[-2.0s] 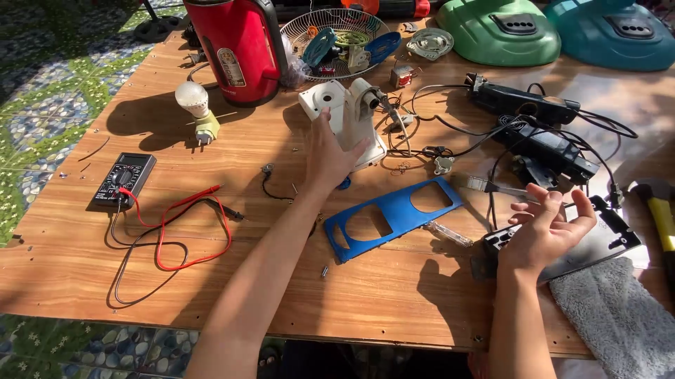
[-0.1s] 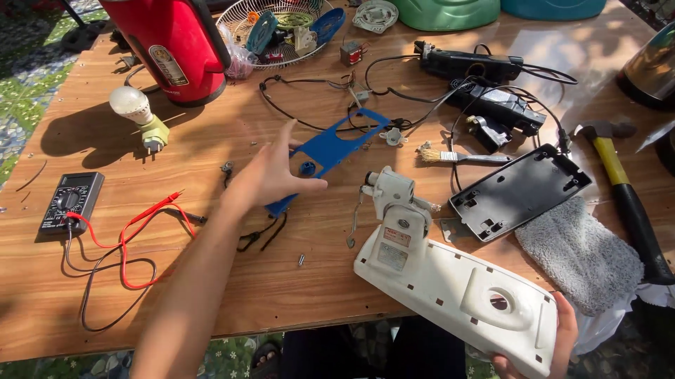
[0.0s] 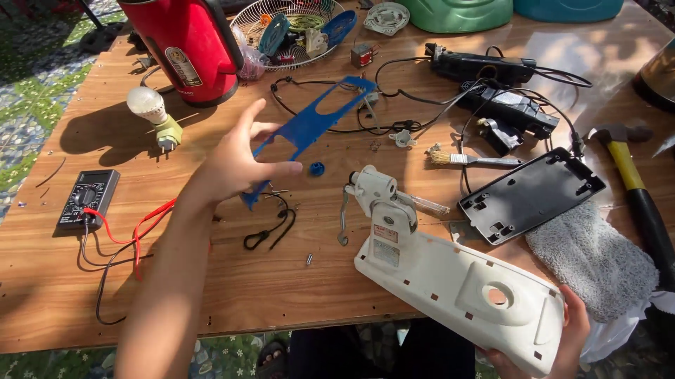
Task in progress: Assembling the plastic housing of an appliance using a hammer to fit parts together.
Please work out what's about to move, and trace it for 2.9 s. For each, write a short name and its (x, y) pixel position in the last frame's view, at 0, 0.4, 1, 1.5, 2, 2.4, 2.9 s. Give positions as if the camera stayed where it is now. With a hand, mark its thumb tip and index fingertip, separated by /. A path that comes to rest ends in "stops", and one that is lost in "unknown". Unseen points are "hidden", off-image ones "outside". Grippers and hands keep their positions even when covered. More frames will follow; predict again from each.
blue plastic cover panel with cutouts: (304, 128) (348, 173) (410, 259) (397, 255) (380, 197) (389, 194) (395, 193)
white plastic fan base with pivot neck: (456, 282) (401, 266) (366, 243) stops
left hand: (299, 168)/(263, 101) (318, 254)/(291, 124) (364, 303)/(393, 207) (339, 289)/(366, 201) (277, 204)/(278, 131) (299, 205)/(291, 173) (299, 199)/(298, 172)
right hand: (484, 347)/(568, 282) (426, 329)/(498, 272) (448, 318)/(540, 251) (442, 310)/(477, 239) (424, 256)/(448, 195) (437, 255)/(457, 191) (438, 244)/(458, 192)

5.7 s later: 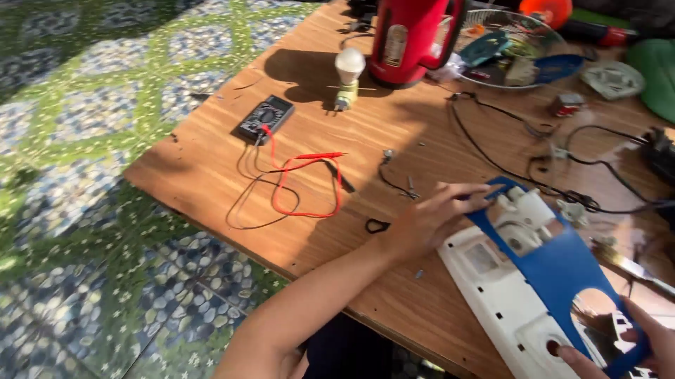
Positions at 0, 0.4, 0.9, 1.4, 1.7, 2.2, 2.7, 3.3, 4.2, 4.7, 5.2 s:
blue plastic cover panel with cutouts: (556, 268) (576, 278) (642, 288) (626, 286) (644, 294) (637, 293) (630, 287) (632, 283) (654, 369) outside outside
left hand: (470, 222)/(487, 201) (492, 215)/(509, 199) (498, 230)/(514, 216) (492, 219)/(513, 216) (491, 218)/(517, 217) (489, 215)/(519, 220) (493, 222)/(517, 221) (497, 230)/(513, 227) (540, 328)/(566, 201) outside outside
right hand: (552, 346)/(628, 300) (573, 368)/(649, 314) outside outside outside outside (595, 315)/(623, 247) (602, 338)/(649, 258) outside outside outside

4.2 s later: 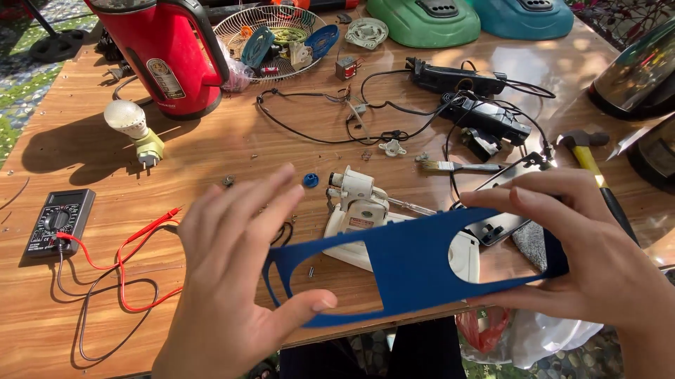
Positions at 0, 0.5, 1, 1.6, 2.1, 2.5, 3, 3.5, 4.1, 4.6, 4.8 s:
blue plastic cover panel with cutouts: (411, 266) (448, 298) (566, 307) (402, 202) (411, 203) (409, 206) (405, 200) (379, 212) (542, 144) (488, 314) (450, 270)
left hand: (335, 296)/(301, 191) (429, 327)/(435, 327) outside/(447, 367) outside (299, 234)/(303, 213) (318, 188)/(316, 189) (316, 179)/(320, 168) (285, 169)/(297, 166) (267, 227)/(282, 198) (390, 322)/(384, 296) (363, 278)/(353, 252)
right hand: (490, 310)/(486, 191) (480, 353)/(471, 329) (599, 254)/(594, 266) (437, 171)/(458, 190) (443, 173)/(462, 190) (442, 182)/(453, 196) (455, 174)/(460, 169) (433, 197)/(421, 192) (506, 221)/(518, 202) (449, 350)/(431, 346) (492, 332)/(474, 343)

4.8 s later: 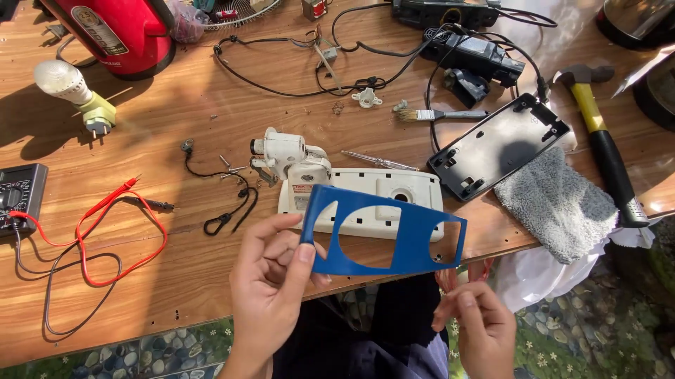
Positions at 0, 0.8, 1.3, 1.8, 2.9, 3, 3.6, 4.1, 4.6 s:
blue plastic cover panel with cutouts: (406, 236) (392, 202) (385, 196) (395, 200) (346, 195) (346, 195) (355, 194) (409, 288) (354, 306)
white plastic fan base with pivot neck: (361, 196) (361, 196) (355, 193) (356, 196) (334, 205) (334, 206) (333, 207) (346, 205) (346, 205)
left hand: (309, 249)/(300, 221) (317, 201)/(317, 184) (345, 196)/(343, 166) (343, 175)/(344, 161) (318, 161)/(330, 151) (309, 166)/(332, 165) (316, 159)/(314, 140) (370, 157)/(334, 82) (374, 356)/(374, 350)
right hand: (462, 292)/(445, 304) (424, 223)/(421, 179) (410, 225)/(412, 181) (421, 239)/(409, 176) (379, 241)/(374, 180) (381, 239)/(375, 180) (386, 239)/(384, 179) (532, 196)/(501, 211) (355, 352)/(343, 312)

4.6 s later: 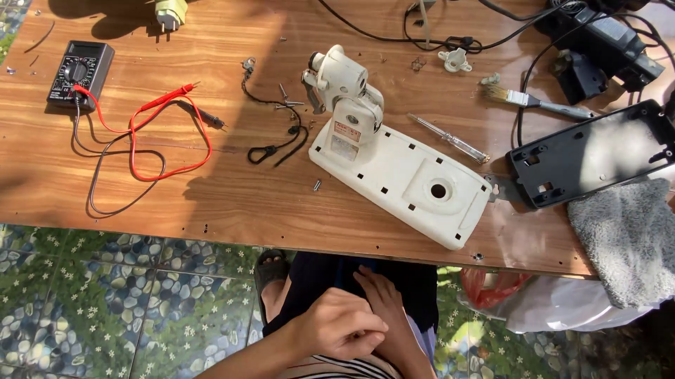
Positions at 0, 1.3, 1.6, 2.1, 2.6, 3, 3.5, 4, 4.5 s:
blue plastic cover panel with cutouts: (367, 274) (389, 123) (396, 123) (397, 129) (379, 98) (420, 156) (414, 152) (411, 146) (420, 136)
left hand: (383, 332)/(384, 326) (262, 74)/(264, 58) (281, 70)/(294, 72) (286, 79)/(297, 71) (252, 62)/(257, 46) (338, 146)/(320, 126) (399, 136)/(415, 139) (340, 135)/(385, 127) (381, 101)/(391, 88)
right hand: (356, 315)/(355, 276) (508, 169)/(529, 141) (495, 164)/(497, 152) (491, 176)/(499, 155) (520, 127)/(531, 104) (509, 187)/(512, 163) (474, 167)/(487, 161) (475, 171)/(492, 176) (488, 163)/(503, 164)

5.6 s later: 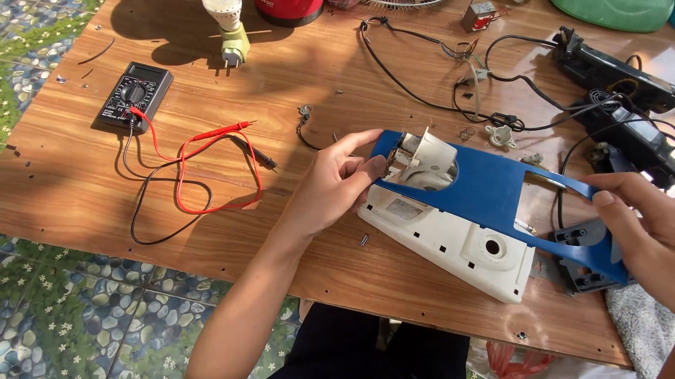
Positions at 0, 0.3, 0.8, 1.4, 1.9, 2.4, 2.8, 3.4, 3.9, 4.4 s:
blue plastic cover panel with cutouts: (486, 192) (479, 207) (484, 194) (471, 185) (477, 185) (476, 186) (480, 187) (478, 200) (486, 195) (491, 193)
white plastic fan base with pivot neck: (445, 231) (445, 231) (445, 231) (445, 231) (445, 231) (445, 231) (445, 231) (460, 237) (470, 239) (472, 239)
left hand: (383, 160)/(384, 130) (386, 163)/(392, 137) (383, 172)/(387, 164) (382, 190)/(398, 190) (379, 193)/(395, 192) (376, 194)/(395, 188) (377, 192)/(386, 200) (381, 203)/(385, 216) (394, 207)/(397, 224) (397, 208)/(402, 223)
right hand: (602, 193)/(582, 185) (443, 249)/(466, 146) (456, 233)/(452, 144) (452, 236)/(456, 117) (464, 243)/(493, 157) (463, 245)/(479, 144) (461, 243)/(484, 146) (461, 262)/(503, 158) (485, 252)/(530, 173) (486, 250)/(528, 163)

